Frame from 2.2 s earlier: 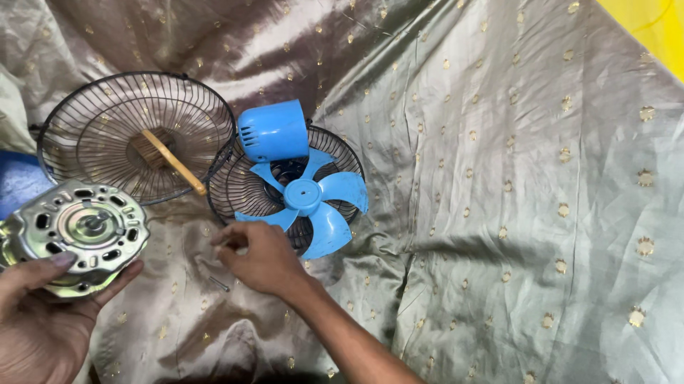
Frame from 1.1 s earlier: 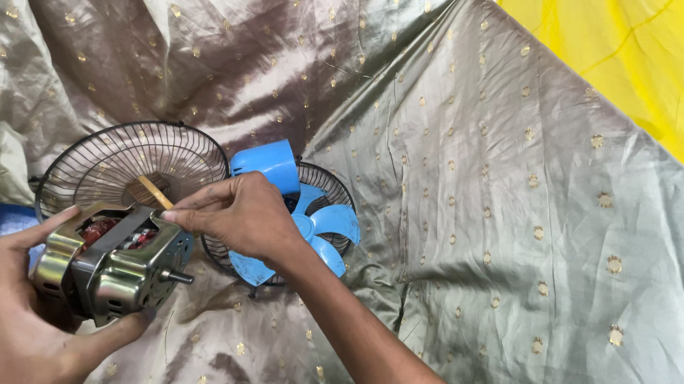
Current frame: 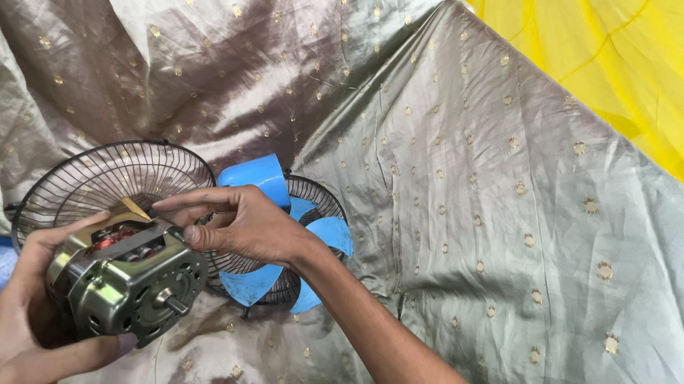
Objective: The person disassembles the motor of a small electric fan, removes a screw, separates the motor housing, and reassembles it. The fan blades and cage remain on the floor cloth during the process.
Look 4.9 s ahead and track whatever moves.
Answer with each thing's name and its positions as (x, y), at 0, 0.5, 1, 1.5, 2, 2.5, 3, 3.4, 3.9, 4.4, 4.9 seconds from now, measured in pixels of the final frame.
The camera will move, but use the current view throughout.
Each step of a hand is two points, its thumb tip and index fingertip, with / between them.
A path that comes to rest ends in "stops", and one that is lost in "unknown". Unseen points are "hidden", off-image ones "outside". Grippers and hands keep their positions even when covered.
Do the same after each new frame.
metal fan motor: (128, 279) (159, 325) (172, 347) (147, 310) (165, 329) (170, 322) (176, 323) (173, 323) (180, 322) (195, 324) (195, 324)
left hand: (125, 341)/(98, 231) (140, 296)/(159, 295) (163, 334)/(164, 311) (153, 321)/(124, 277) (184, 357)/(163, 293) (186, 349)/(175, 298) (188, 328)/(181, 297) (185, 328)/(173, 283) (192, 328)/(178, 283) (81, 365)/(78, 355) outside
right hand: (187, 241)/(164, 208) (186, 275)/(189, 279) (207, 308)/(207, 296) (192, 290)/(181, 270) (188, 335)/(180, 306) (181, 326)/(179, 303) (189, 327)/(200, 300) (213, 314)/(208, 296) (221, 304)/(229, 289) (141, 365)/(124, 356) outside

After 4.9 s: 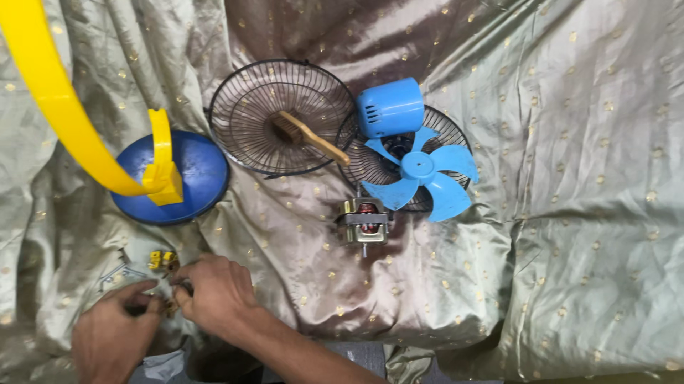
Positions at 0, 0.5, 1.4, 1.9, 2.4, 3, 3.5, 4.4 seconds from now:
metal fan motor: (366, 220) (366, 220) (366, 220) (350, 197) (348, 211) (345, 212) (349, 214) (354, 215)
left hand: (159, 301)/(151, 283) (156, 294)/(158, 277) (294, 234)/(290, 202) (344, 225)/(337, 181) (343, 228)/(332, 196) (344, 230)/(330, 208) (344, 235)/(334, 205) (347, 235)/(329, 219)
right hand: (175, 294)/(174, 282) (175, 288)/(188, 279) (329, 177)/(326, 172) (350, 201)/(344, 191) (345, 209)/(340, 204) (343, 207)/(339, 204) (345, 209)/(350, 184) (352, 207)/(361, 183)

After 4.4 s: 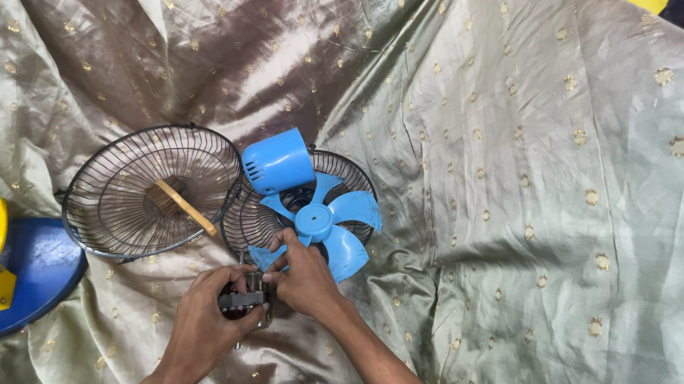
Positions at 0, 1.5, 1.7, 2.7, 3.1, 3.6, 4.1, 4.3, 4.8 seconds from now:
left hand: (260, 312)/(235, 296) (261, 313)/(238, 297) (265, 311)/(239, 297) (260, 301)/(250, 264) (260, 305)/(250, 268) (264, 306)/(250, 269) stops
right hand: (268, 276)/(276, 248) (264, 269)/(279, 254) (267, 271)/(275, 264) (260, 292)/(260, 271) (263, 280)/(264, 271) (276, 267)/(278, 262) (262, 275)/(270, 279) (261, 273)/(270, 274) (259, 276)/(264, 284)

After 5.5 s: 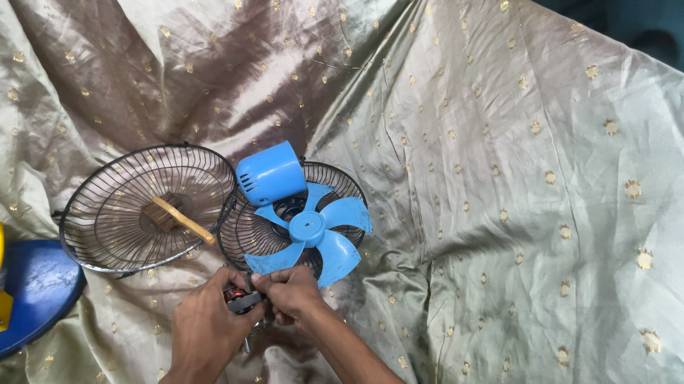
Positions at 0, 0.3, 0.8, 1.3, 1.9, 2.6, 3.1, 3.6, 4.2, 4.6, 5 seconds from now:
left hand: (266, 304)/(238, 290) (263, 304)/(240, 284) (245, 294)/(235, 282) (243, 298)/(234, 283) (240, 304)/(234, 283) (243, 304)/(234, 283) (241, 305)/(233, 285) (243, 304)/(231, 283) stops
right hand: (252, 276)/(257, 293) (253, 280)/(260, 292) (239, 289)/(264, 277) (244, 292)/(249, 285) (244, 291)/(242, 270) (248, 295)/(260, 276) (247, 291)/(262, 272) (249, 296)/(252, 291) (244, 293)/(240, 280) stops

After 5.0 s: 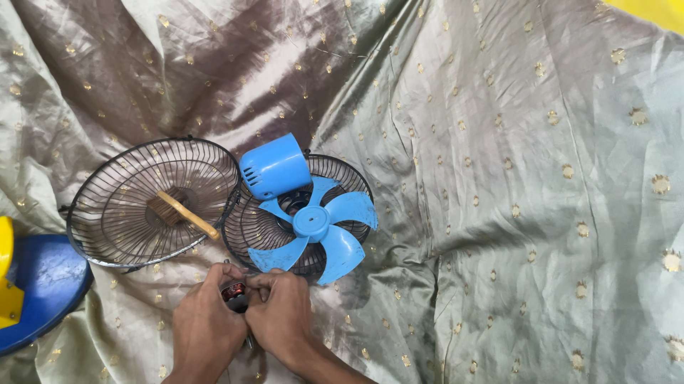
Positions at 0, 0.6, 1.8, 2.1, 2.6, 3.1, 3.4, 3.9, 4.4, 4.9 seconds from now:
right hand: (249, 289)/(246, 277) (253, 293)/(256, 279) (253, 292)/(248, 288) (253, 289)/(256, 272) (252, 292)/(252, 281) (254, 295)/(255, 279) (250, 292)/(269, 264) (255, 293)/(261, 280) (250, 289)/(252, 276) (250, 296)/(235, 289)

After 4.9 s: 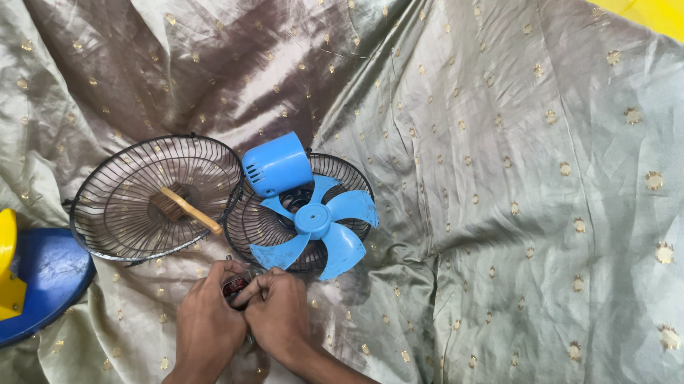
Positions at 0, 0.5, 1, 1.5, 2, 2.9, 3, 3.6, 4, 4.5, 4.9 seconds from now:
metal fan motor: (238, 293) (237, 294) (235, 307) (226, 304) (232, 312) (232, 313) (233, 314) (235, 309) (230, 311) (225, 313) (206, 304)
left hand: (242, 298)/(239, 269) (247, 298)/(237, 270) (259, 312)/(239, 275) (243, 324)/(235, 281) (245, 328)/(242, 279) (249, 324)/(237, 276) (251, 324)/(239, 277) (255, 322)/(241, 281) (248, 333)/(214, 277) (249, 332)/(200, 278) (232, 324)/(177, 286)
right hand: (249, 292)/(235, 286) (251, 288)/(253, 273) (254, 289)/(256, 282) (255, 287)/(253, 281) (246, 299)/(250, 292) (252, 296)/(253, 291) (253, 296)/(254, 291) (252, 297)/(258, 285) (255, 292)/(258, 291) (242, 294)/(252, 295) (232, 295)/(233, 292)

